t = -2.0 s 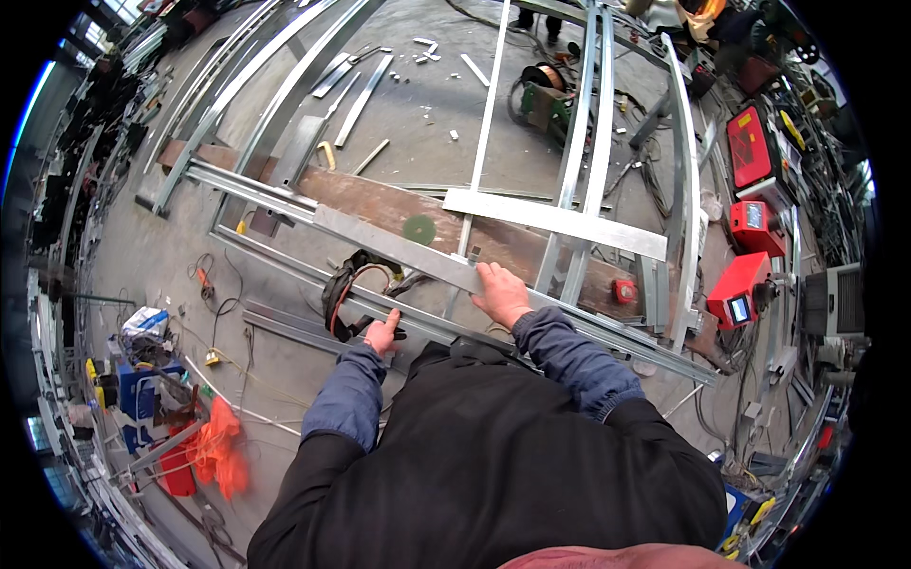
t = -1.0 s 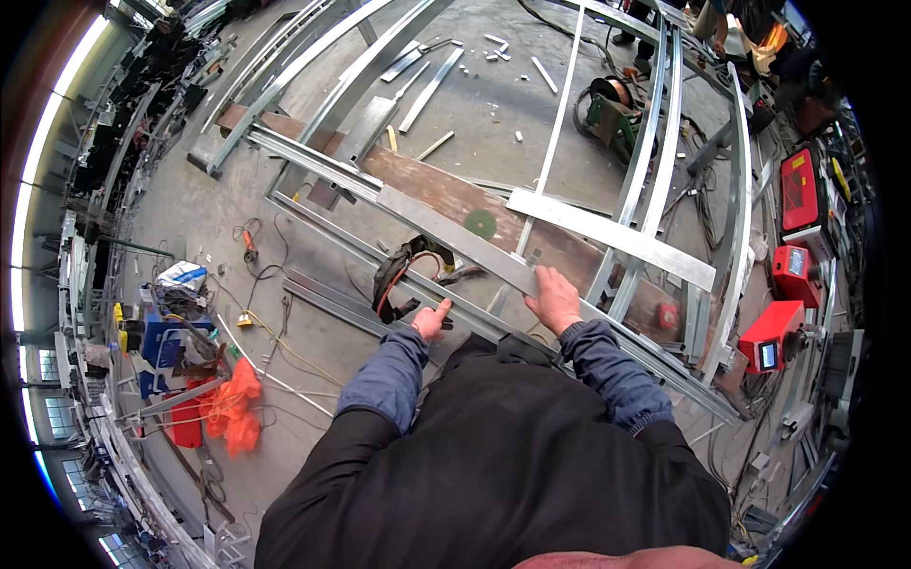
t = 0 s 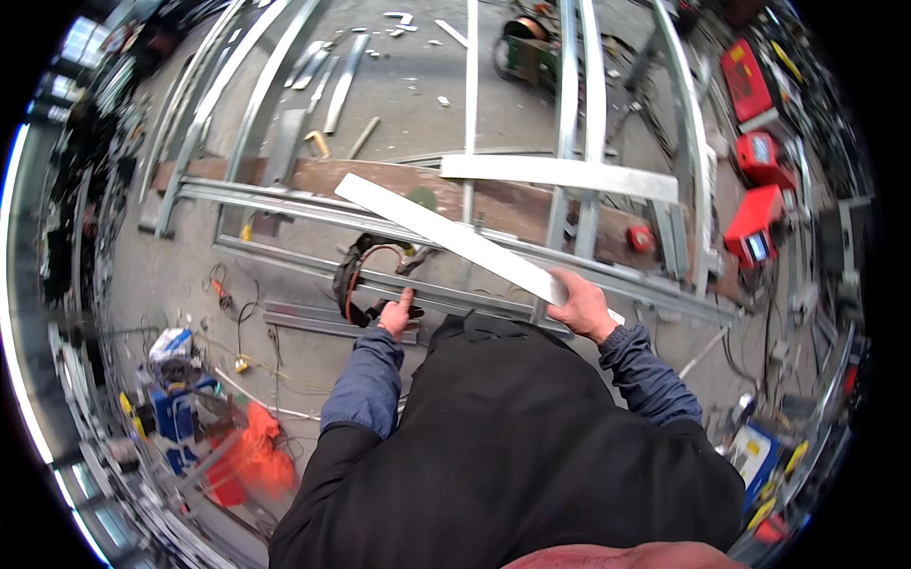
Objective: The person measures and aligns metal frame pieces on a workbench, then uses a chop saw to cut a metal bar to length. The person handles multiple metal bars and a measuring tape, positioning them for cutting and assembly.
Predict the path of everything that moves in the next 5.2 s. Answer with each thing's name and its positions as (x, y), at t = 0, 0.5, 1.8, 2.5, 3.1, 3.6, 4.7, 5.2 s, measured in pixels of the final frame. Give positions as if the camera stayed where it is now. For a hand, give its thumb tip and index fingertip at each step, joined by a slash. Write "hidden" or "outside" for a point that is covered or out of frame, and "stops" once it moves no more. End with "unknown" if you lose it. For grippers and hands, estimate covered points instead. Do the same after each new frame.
grey flat metal strip: (470, 245) (693, 304) (562, 484) (602, 476) hidden hidden hidden hidden
long galvanized metal channel: (463, 238) (463, 238) (463, 238) (463, 238) (463, 238) (482, 256) (469, 262) (469, 261)
left hand: (409, 287)/(415, 299) (395, 281)/(403, 294) (399, 268)/(398, 275) (401, 278)/(413, 291) (418, 287)/(418, 282) (439, 258)/(447, 243) (443, 261)/(440, 255) (444, 259)/(444, 248)
right hand: (548, 307)/(553, 272) (617, 398)/(638, 388) (549, 475)/(537, 476) (573, 477)/(570, 483) (572, 315)/(573, 303) (530, 277)/(531, 263) (528, 281)/(528, 276) (524, 280)/(525, 272)

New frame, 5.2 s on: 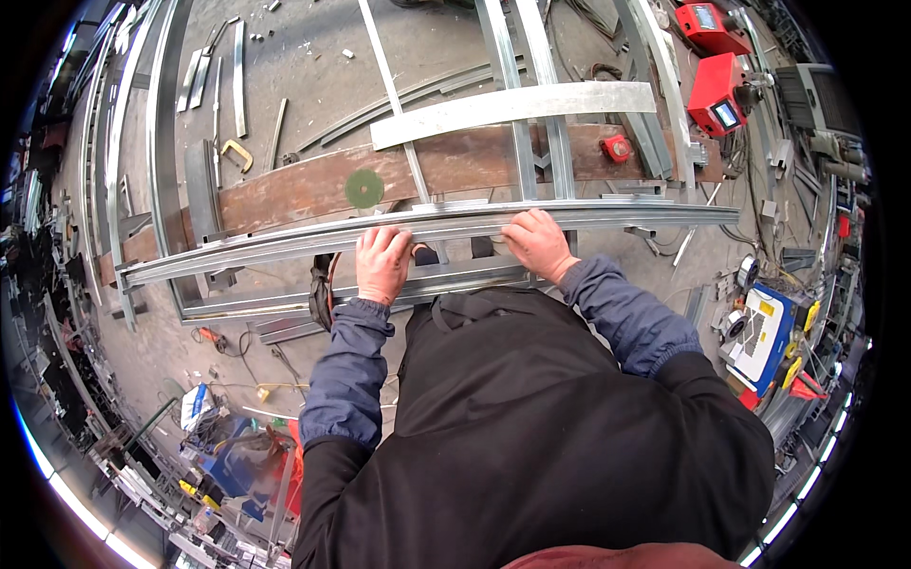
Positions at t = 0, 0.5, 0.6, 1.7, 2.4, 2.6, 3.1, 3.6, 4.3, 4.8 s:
long galvanized metal channel: (438, 223) (418, 223) (416, 222) (394, 221) (390, 217) (391, 215) (387, 219) (392, 224) (395, 223) (402, 223)
left hand: (415, 247)/(409, 237) (410, 247)/(411, 232) (413, 247)/(411, 234) (393, 234)/(384, 219) (392, 244)/(386, 227) (389, 248)/(385, 233) (384, 246)/(383, 236) stops
right hand: (508, 239)/(507, 231) (517, 228)/(513, 212) (515, 227)/(513, 211) (514, 219)/(517, 208) (514, 220)/(508, 211) (514, 224)/(506, 215) (511, 231)/(503, 222) (509, 234)/(502, 224) stops

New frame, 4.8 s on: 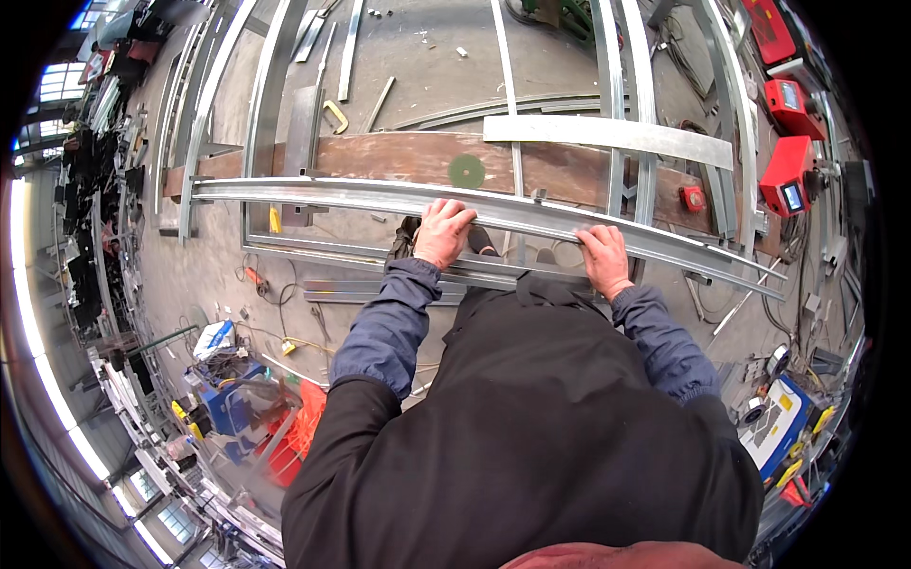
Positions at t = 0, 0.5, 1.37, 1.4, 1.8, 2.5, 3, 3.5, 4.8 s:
grey flat metal strip: hidden hidden (655, 393) (655, 393) (655, 393) (649, 390) (621, 404) (612, 414) (466, 242)
long galvanized metal channel: (495, 212) (494, 205) (544, 173) (547, 173) (441, 203) stops
left hand: (471, 226)/(474, 217) (465, 221)/(468, 212) (490, 218)/(491, 201) (495, 221)/(497, 202) (615, 375)/(623, 371) (615, 437)/(618, 436) (615, 445)/(613, 441) (611, 421)/(631, 409) (424, 231)/(420, 225)
right hand: (584, 245)/(579, 234) (580, 244)/(575, 229) (530, 427)/(532, 422) (530, 427)/(531, 424) (604, 399)/(599, 400) (631, 352)/(620, 366) (623, 408)/(613, 405) (611, 480)/(612, 468) (566, 268)/(566, 259)

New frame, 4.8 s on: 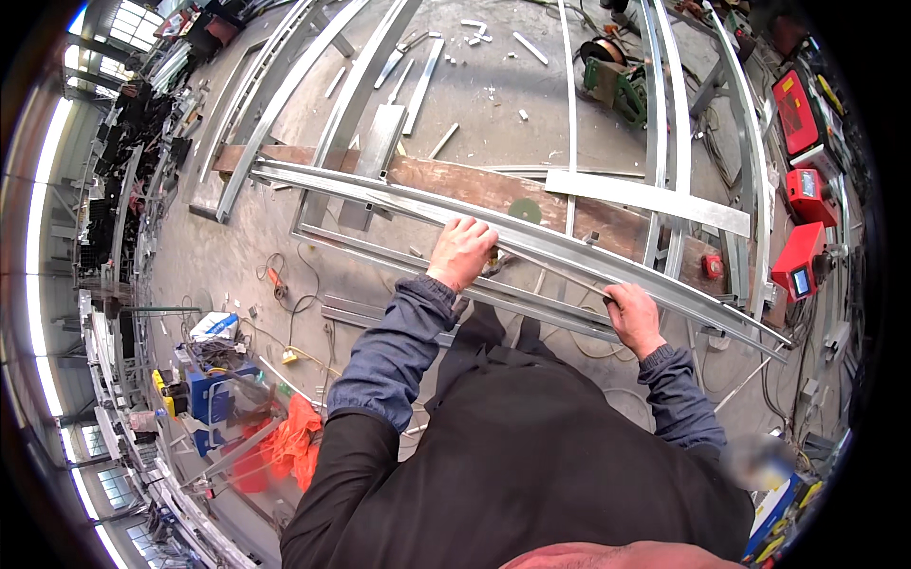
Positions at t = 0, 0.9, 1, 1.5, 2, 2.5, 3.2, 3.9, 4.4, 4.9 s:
grey flat metal strip: (530, 262) (463, 229) (459, 228) (446, 218) (410, 211) (375, 200) (308, 183) stops
left hand: (490, 249)/(488, 242) (451, 237)/(452, 229) (449, 236)/(449, 228) (408, 230)/(409, 201) (391, 227)/(391, 197) (355, 205)/(343, 210) (328, 188)/(319, 197) (312, 187)/(308, 191) (307, 189)/(307, 193) (300, 192)/(293, 194)
right hand: (607, 302)/(608, 293) (567, 272)/(563, 262) (564, 272)/(558, 263) (551, 269)/(548, 260) (520, 259)/(514, 249) (461, 237)/(460, 233) (389, 215)/(386, 212) (401, 220)/(388, 205) stops

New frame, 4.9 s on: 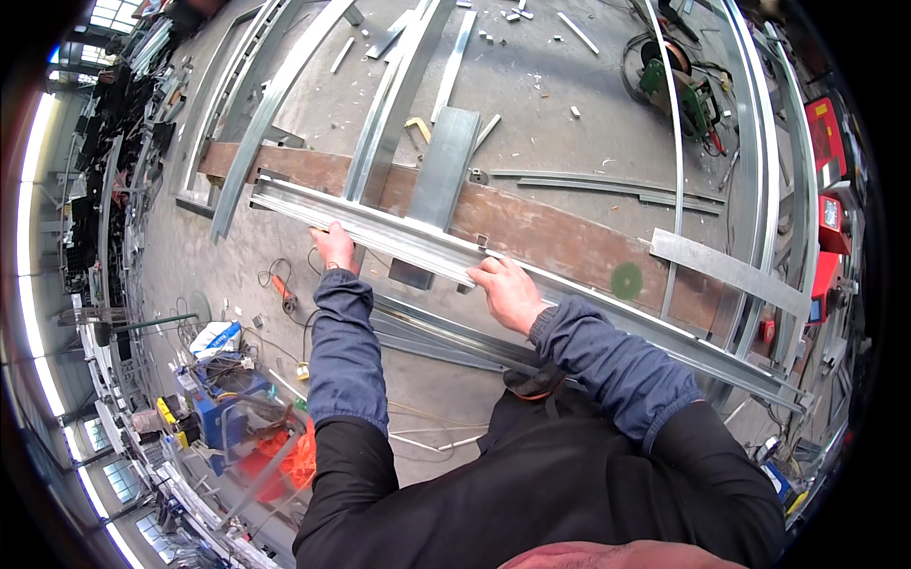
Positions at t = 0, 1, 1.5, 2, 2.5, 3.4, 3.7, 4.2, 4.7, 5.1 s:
grey flat metal strip: (356, 238) (365, 237) (363, 234) (362, 230) (394, 240) hidden hidden hidden hidden hidden
left hand: (329, 222)/(318, 221) (384, 251)/(391, 245) (376, 249)/(385, 242) (368, 248)/(378, 241) (369, 245)/(369, 230) (374, 258)/(383, 219) (438, 311)/(456, 278) (562, 387)/(574, 364) (563, 394)/(569, 372) (549, 420)/(550, 400)
right hand: (489, 288)/(471, 274) (572, 328)/(570, 309) (619, 351)/(627, 338) (619, 348)/(627, 348) (611, 338)/(617, 335) (699, 377)/(713, 359) (677, 400)/(690, 385) (630, 430)/(615, 429) (611, 466)/(598, 455) (621, 473)/(605, 469)

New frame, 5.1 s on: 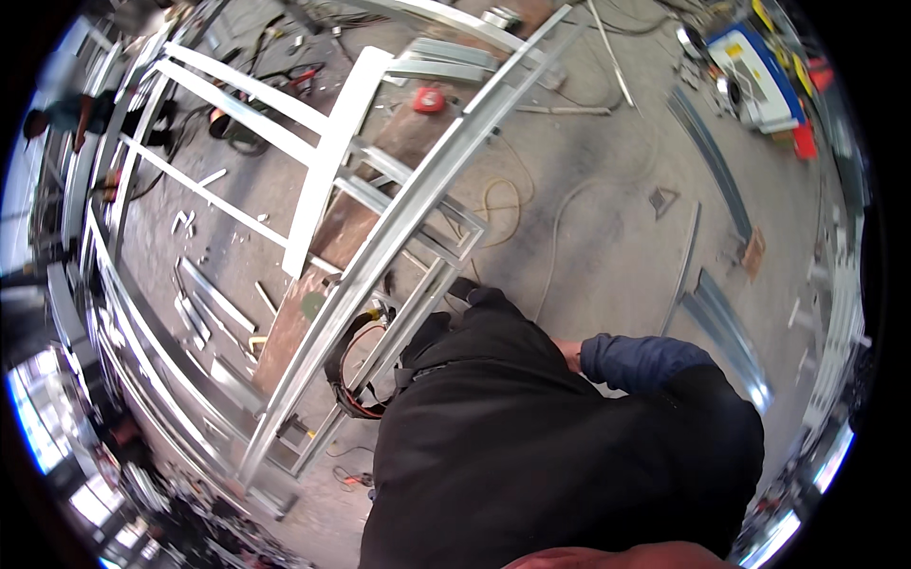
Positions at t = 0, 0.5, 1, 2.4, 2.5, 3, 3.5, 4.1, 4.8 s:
bright flat metal strip: (327, 156) (333, 166) (343, 162) (485, 158) (485, 157) (482, 159) (480, 153) (482, 155) (490, 147)
left hand: (395, 415)/(386, 403) (404, 417)/(399, 406) (406, 401)/(400, 395) (394, 266)/(388, 255) (394, 267)/(388, 256) (395, 266)/(388, 255) (395, 268)/(388, 255) (397, 270)/(388, 255) (418, 265)/(399, 245)
right hand: (526, 342)/(518, 353) (344, 181)/(314, 167) (343, 188)/(312, 173) (509, 123)/(494, 126) (510, 126)/(494, 128) (508, 121)/(493, 124) (510, 127)/(494, 129) (511, 131)/(489, 132) (520, 119)/(502, 114)

